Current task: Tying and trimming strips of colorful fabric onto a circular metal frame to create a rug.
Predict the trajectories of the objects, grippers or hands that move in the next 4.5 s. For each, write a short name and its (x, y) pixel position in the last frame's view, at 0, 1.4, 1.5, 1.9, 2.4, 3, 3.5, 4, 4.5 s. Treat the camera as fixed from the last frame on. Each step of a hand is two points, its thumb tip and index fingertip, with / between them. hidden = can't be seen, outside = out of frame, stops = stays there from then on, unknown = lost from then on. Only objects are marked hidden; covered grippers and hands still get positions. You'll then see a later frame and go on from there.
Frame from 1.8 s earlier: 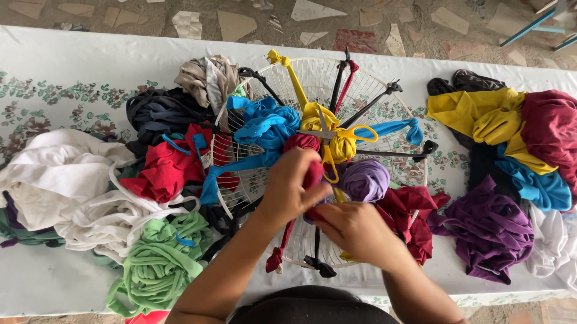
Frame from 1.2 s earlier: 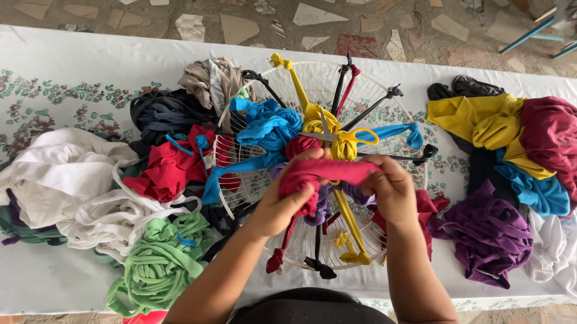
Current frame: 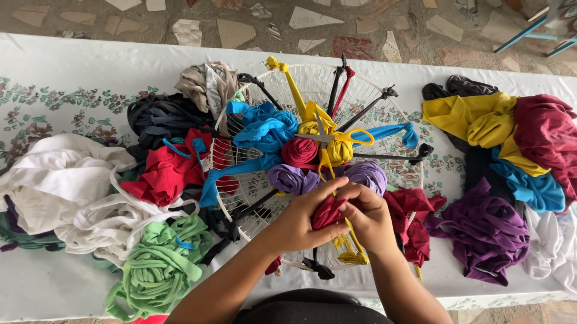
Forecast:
rolled maroon fabric ball: (328, 212) (282, 133) (290, 126) (294, 128) (283, 135) stops
long maroon fabric strip: (401, 212) (401, 212) (401, 212) (401, 212) (390, 212) (355, 199) (301, 170) (371, 162) (316, 194)
left hand: (347, 230)/(346, 181) (290, 140)/(280, 116) (298, 129)/(289, 106) (304, 133)/(293, 111) (370, 218)/(369, 210) (353, 208)/(358, 193) (252, 156)/(256, 146) (265, 168)/(264, 170) (320, 199)/(312, 184)
right hand: (340, 206)/(341, 201) (400, 176)/(397, 168) (405, 174)/(401, 167) (405, 199)/(403, 189) (399, 212)/(399, 201) (355, 208)/(363, 185) (384, 212)/(383, 196) (492, 168)/(484, 168) (318, 207)/(313, 194)

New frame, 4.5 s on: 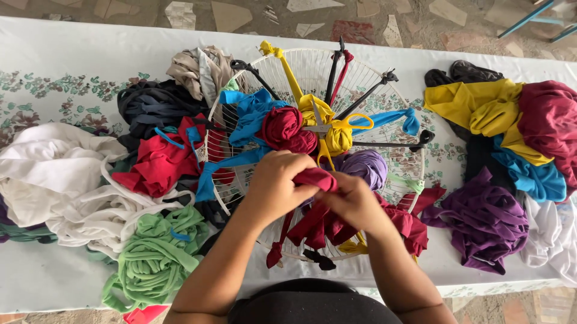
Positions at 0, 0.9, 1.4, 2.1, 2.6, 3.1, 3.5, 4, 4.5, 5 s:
long maroon fabric strip: (317, 184) (314, 203) (330, 203) (322, 168) (340, 206) (271, 183) (319, 199) (309, 166) (295, 179) (284, 197)
left hand: (320, 189)/(312, 174) (310, 175)/(308, 165) (317, 193)/(315, 191) (241, 183)/(238, 171) (329, 199)/(325, 171) (163, 144)/(168, 165) (261, 161)/(256, 143) (273, 157)/(283, 161) (226, 142)/(227, 160) (253, 173)/(252, 186)
right hand: (318, 197)/(313, 183) (314, 187)/(315, 176) (343, 171)/(337, 175) (434, 154)/(433, 144) (343, 175)/(344, 167) (378, 193)/(368, 172) (387, 167)/(384, 157) (361, 180)/(350, 165) (396, 175)/(387, 183) (298, 193)/(299, 190)

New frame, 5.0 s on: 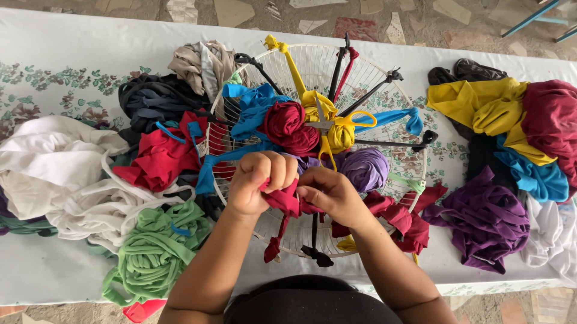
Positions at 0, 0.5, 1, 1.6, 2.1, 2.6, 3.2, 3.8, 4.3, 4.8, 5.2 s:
long maroon fabric strip: (287, 196) (297, 191) (326, 178) (296, 150) (318, 192) (318, 202) (304, 207) (296, 198) (294, 195) (312, 205) (318, 211)
yellow-handled scissors: (328, 125) (328, 125) (328, 125) (328, 125) (328, 125) (328, 125) (328, 125) (326, 127) (348, 135) (313, 148) (313, 173)
left hand: (257, 172)/(255, 185) (274, 188)/(262, 196) (330, 189)/(325, 167) (252, 153)/(250, 156) (327, 182)/(323, 165) (325, 184)/(324, 176) (319, 212)/(315, 199) (307, 178)/(308, 174) (302, 168)/(306, 165) (321, 187)/(328, 181) (326, 201)/(336, 195)
right hand: (301, 192)/(302, 189) (310, 189)/(303, 186) (354, 144)/(349, 150) (386, 140)/(375, 138) (347, 172)/(346, 173) (337, 184)/(334, 173) (325, 194)/(323, 189) (353, 134)/(350, 118) (355, 158)/(356, 126) (336, 172)/(333, 142) (333, 188)/(318, 165)

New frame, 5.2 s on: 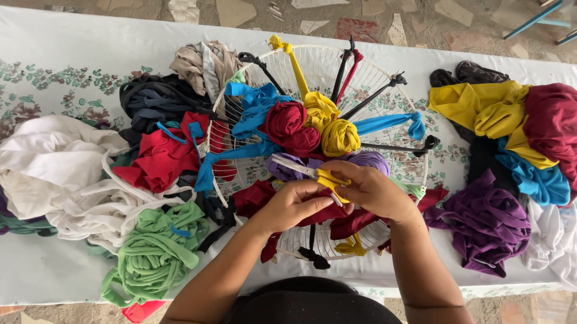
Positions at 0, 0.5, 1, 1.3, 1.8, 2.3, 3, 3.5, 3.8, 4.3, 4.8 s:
long maroon fabric strip: (320, 212) (310, 199) (313, 197) (313, 194) (308, 195) (297, 162) (294, 161) (292, 162) (293, 162) (295, 163) (297, 169)
yellow-handled scissors: (316, 175) (352, 147) (350, 150) (354, 152) (345, 156) (337, 163) (336, 167) (336, 171) stops
left hand: (328, 203)/(339, 196) (321, 183)/(324, 167) (320, 178)/(321, 172) (325, 189)/(318, 186) (322, 181)/(322, 174) (295, 145)/(299, 142) (297, 146)/(300, 137) (300, 148)/(299, 139) (300, 148)/(299, 137) (297, 146)/(299, 141) (302, 150)/(301, 145)
right hand: (335, 189)/(321, 167) (337, 188)/(343, 150) (329, 182)/(340, 155) (334, 181)/(343, 154) (330, 186)/(336, 157) (342, 203)/(345, 161) (341, 199)/(343, 163) (342, 198)/(343, 164) (344, 197)/(343, 165) (351, 191)/(349, 170) (346, 200)/(346, 168)

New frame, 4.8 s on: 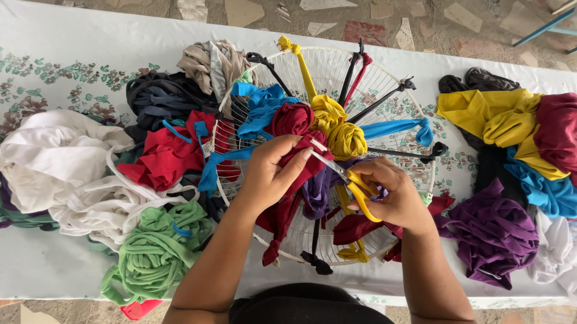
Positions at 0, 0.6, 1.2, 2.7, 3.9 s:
long maroon fabric strip: (304, 171) (305, 172) (304, 175) (306, 193) (316, 182)
yellow-handled scissors: (345, 176) (345, 174) (347, 177) (336, 191) (350, 144)
left hand: (309, 152)/(309, 146) (311, 154)/(309, 150) (308, 157)/(311, 150) (316, 186)/(318, 176) (313, 170)/(314, 163)
right hand: (351, 204)/(353, 172) (351, 198)/(352, 170) (353, 204)/(354, 176) (355, 214)/(334, 198) (342, 185)/(347, 165)

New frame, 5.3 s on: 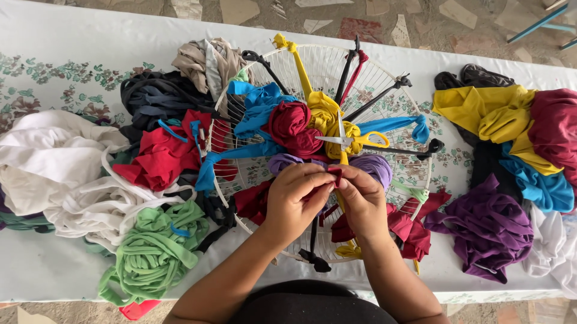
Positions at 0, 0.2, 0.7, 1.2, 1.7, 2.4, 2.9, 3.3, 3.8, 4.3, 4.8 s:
long maroon fabric strip: (329, 178) (328, 179) (329, 184) (338, 183) (336, 181) (332, 180) (323, 184) (322, 183) (324, 192) (336, 178) (336, 180)
left hand: (331, 186)/(330, 176) (331, 184)/(330, 174) (333, 186)/(330, 179) (337, 195)/(330, 189) (331, 194)/(330, 182) (342, 184)/(337, 177) (334, 179)/(332, 172) (326, 173)/(326, 166) (331, 181)/(330, 174) stops
right hand: (342, 183)/(336, 170) (342, 183)/(340, 171) (334, 188)/(339, 178) (351, 175)/(352, 171) (364, 169)/(359, 165) (351, 175)/(351, 173) (336, 182)/(335, 176) (339, 188)/(339, 174) (342, 180)/(345, 178) (338, 184)/(341, 179) (339, 187)/(343, 184)

